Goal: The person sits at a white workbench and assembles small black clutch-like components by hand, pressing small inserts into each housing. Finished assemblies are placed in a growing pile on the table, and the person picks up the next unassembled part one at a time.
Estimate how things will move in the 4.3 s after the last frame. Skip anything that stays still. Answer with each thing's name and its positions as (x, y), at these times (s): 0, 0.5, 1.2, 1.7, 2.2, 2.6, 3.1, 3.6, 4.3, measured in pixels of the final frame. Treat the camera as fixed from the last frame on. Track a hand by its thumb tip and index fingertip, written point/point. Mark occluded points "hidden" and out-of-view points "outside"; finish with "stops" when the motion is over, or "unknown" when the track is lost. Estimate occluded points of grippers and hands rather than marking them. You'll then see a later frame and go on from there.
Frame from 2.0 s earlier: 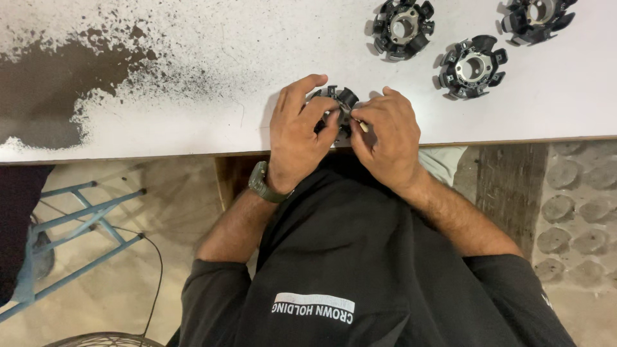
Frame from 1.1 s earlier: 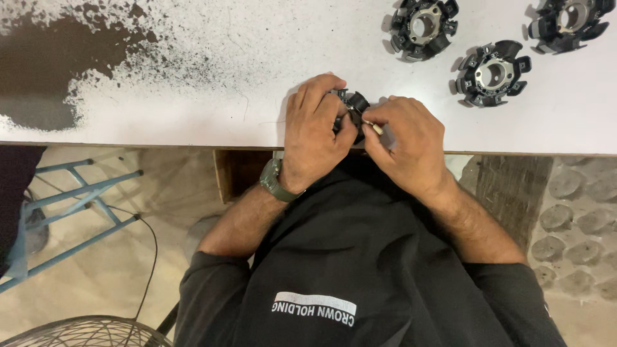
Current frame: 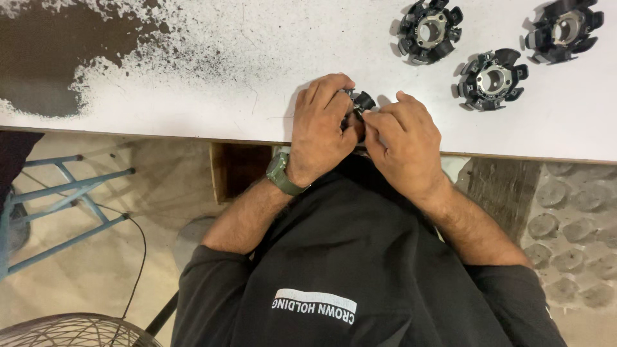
black stator ring with metal hub: (351, 116) (350, 117) (353, 117) (354, 119) (354, 119) (356, 119) (442, 81) stops
black stator ring with metal hub: hidden hidden hidden (171, 8) (171, 8) (171, 8) (171, 7) (340, 95) (375, 113)
small blade with taped handle: (365, 117) (384, 122) (388, 118) (379, 122) (374, 123) (369, 113) (461, 78) (445, 120) (402, 122)
left hand: (351, 116)/(347, 113) (351, 119)/(341, 107) (346, 106)/(350, 93) (347, 111)/(349, 98) (338, 116)/(339, 108) (344, 121)/(345, 114) (211, 28)/outside (345, 127)/(335, 57) (345, 131)/(351, 111)
right hand: (370, 123)/(369, 115) (375, 119)/(381, 112) (376, 119)/(382, 108) (371, 126)/(377, 119) (368, 126)/(373, 119) (370, 121)/(370, 114) (458, 83)/(462, 79) (444, 123)/(459, 119) (395, 118)/(399, 108)

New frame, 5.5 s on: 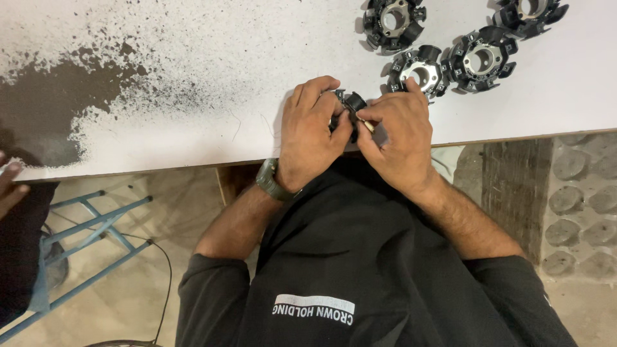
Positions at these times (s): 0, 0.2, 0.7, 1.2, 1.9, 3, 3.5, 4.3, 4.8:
small blade with taped handle: (367, 124) (369, 125) (369, 126) (376, 125) (372, 115) (369, 113) (363, 126) (356, 118) (376, 111)
left hand: (344, 117)/(339, 113) (343, 118)/(337, 114) (342, 117)/(337, 113) (329, 116)/(321, 107) (339, 108)/(340, 96) (332, 115)/(337, 103) (330, 113)/(332, 100) (329, 115)/(327, 104) (328, 123)/(327, 110)
right hand: (362, 122)/(366, 114) (363, 123)/(365, 115) (362, 123)/(363, 118) (366, 121)/(370, 114) (364, 114)/(368, 106) (361, 116)/(364, 106) (354, 127)/(357, 117) (354, 122)/(358, 116) (352, 120)/(352, 117)

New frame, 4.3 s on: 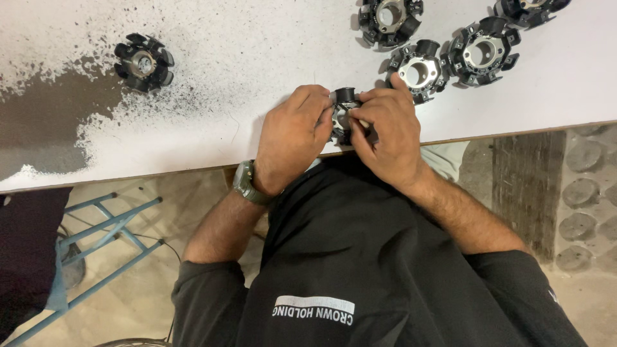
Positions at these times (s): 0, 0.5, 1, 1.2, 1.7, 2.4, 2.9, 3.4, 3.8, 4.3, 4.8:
black stator ring with metal hub: (416, 72) (416, 72) (429, 55) (435, 49) (461, 27) stops
black stator ring with metal hub: (342, 116) (341, 116) (377, 100) (383, 91) (403, 63) stops
black stator ring with metal hub: (144, 63) (144, 63) (152, 66) (226, 98) (312, 113) (313, 109) (319, 106) (319, 107) (315, 110) stops
small blade with taped handle: (355, 116) (375, 108) (396, 101) (401, 90) (383, 115) (344, 114) (349, 113) (335, 104) (353, 110) (350, 105) (349, 107)
left hand: (328, 113)/(325, 103) (327, 122)/(326, 109) (186, 79)/(100, 34) (244, 130)/(177, 55) (327, 131)/(317, 98) (318, 115)/(315, 105) (319, 109)/(313, 107) (319, 109)/(314, 103) (307, 114)/(296, 102) (306, 106)/(302, 92) (314, 115)/(301, 90)
right hand: (353, 120)/(356, 114) (351, 117)/(351, 115) (389, 99)/(393, 96) (395, 90)/(401, 87) (381, 120)/(389, 110) (340, 114)/(337, 104) (341, 113)/(341, 104) (339, 116)/(334, 107) (346, 110)/(346, 101) (343, 107)/(341, 97) (339, 108)/(339, 99)

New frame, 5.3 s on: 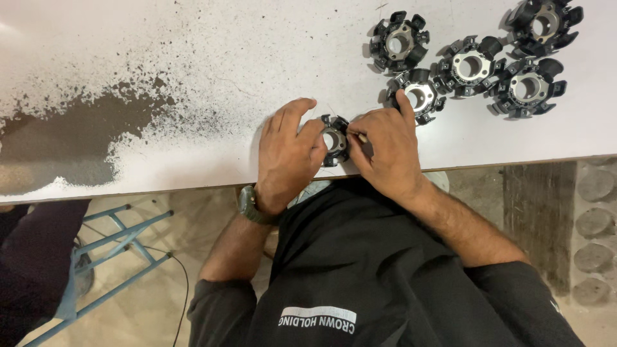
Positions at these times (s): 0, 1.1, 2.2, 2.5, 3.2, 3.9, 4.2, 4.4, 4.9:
black stator ring with metal hub: (469, 67) (469, 67) (469, 67) (469, 67) (474, 63) (605, 89) outside outside hidden
black stator ring with metal hub: (415, 96) (415, 96) (415, 96) (415, 96) (403, 120) (482, 60) outside outside hidden
black stator ring with metal hub: (330, 141) (336, 143) (338, 149) (385, 112) (404, 114) (488, 53) outside outside hidden
black stator ring with metal hub: (398, 42) (398, 42) (398, 42) (398, 42) (398, 42) (478, 63) outside outside hidden
black stator ring with metal hub: (528, 88) (528, 88) (528, 88) (528, 88) (481, 58) (607, 87) outside outside hidden
black stator ring with metal hub: (544, 25) (544, 25) (544, 25) (544, 25) (551, 23) (595, 80) outside outside hidden
small blade with taped handle: (362, 137) (355, 143) (415, 152) (446, 139) (446, 139) (446, 139) (446, 139) (446, 139) (444, 133)
left hand: (319, 137)/(320, 127) (322, 137)/(321, 127) (358, 174)/(331, 117) (404, 145)/(396, 72) (412, 146)/(416, 71) (479, 98)/(513, 4) outside outside (490, 85)/(509, 56)
right hand: (353, 137)/(353, 128) (348, 146)/(345, 136) (409, 159)/(415, 155) (482, 128)/(513, 110) (447, 99)/(475, 74) (554, 116)/(598, 97) outside outside (450, 147)/(462, 128)

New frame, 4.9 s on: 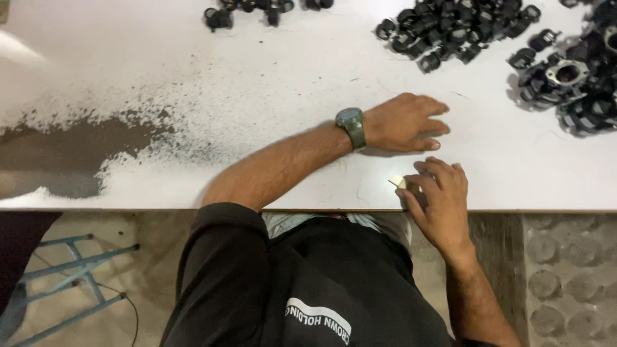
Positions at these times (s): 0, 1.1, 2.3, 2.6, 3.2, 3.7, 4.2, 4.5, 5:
small blade with taped handle: (398, 182) (334, 88) (307, 180) (305, 170) (319, 166) (334, 160) (319, 165) (318, 165) (333, 175)
small black coil bobbin: (217, 18) (217, 18) (217, 18) (217, 18) (194, 53) (304, 170) (314, 183) (309, 182) (306, 181)
left hand: (433, 149)/(446, 129) (307, 182)/(306, 138) (228, 163)/(227, 144) (191, 47)/(175, 22) (193, 44)/(204, 40) (304, 177)/(310, 172) (286, 189)/(302, 170) (293, 192)/(293, 184) (294, 197)/(292, 180)
right hand: (403, 195)/(412, 180) (325, 95)/(330, 86) (307, 187)/(310, 177) (306, 177)/(307, 167) (321, 172)/(324, 161) (339, 176)/(336, 165) (306, 196)/(312, 172) (306, 194)/(312, 173) (326, 193)/(325, 181)

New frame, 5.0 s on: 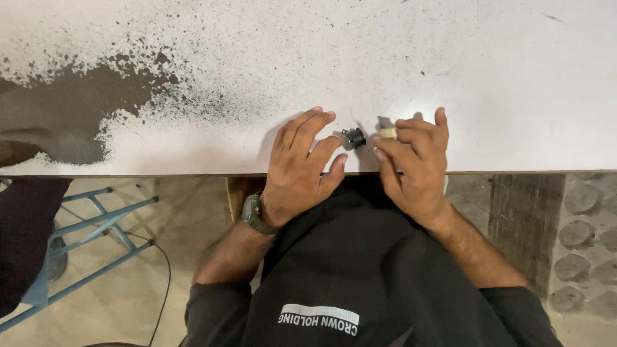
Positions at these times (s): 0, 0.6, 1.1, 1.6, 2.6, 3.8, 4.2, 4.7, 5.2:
small blade with taped handle: (387, 130) (375, 120) (376, 156) (364, 154) (359, 153) (372, 129) (371, 129) (386, 149) (368, 159)
small black coil bobbin: (354, 138) (356, 135) (356, 137) (356, 137) (354, 138) (354, 143) (353, 145) (362, 144) (368, 144)
left hand: (342, 157)/(340, 138) (342, 146)/(343, 140) (348, 150)/(345, 140) (343, 150)/(343, 147) (343, 149)/(343, 145) (337, 144)/(339, 145) (342, 148)/(341, 142) (349, 149)/(348, 147) (355, 150)/(352, 147)
right hand: (376, 151)/(377, 138) (355, 153)/(365, 127) (374, 161)/(378, 150) (362, 157)/(364, 153) (364, 157)/(362, 159) (353, 157)/(365, 138) (356, 162)/(364, 138) (375, 161)/(377, 151) (368, 167)/(371, 165)

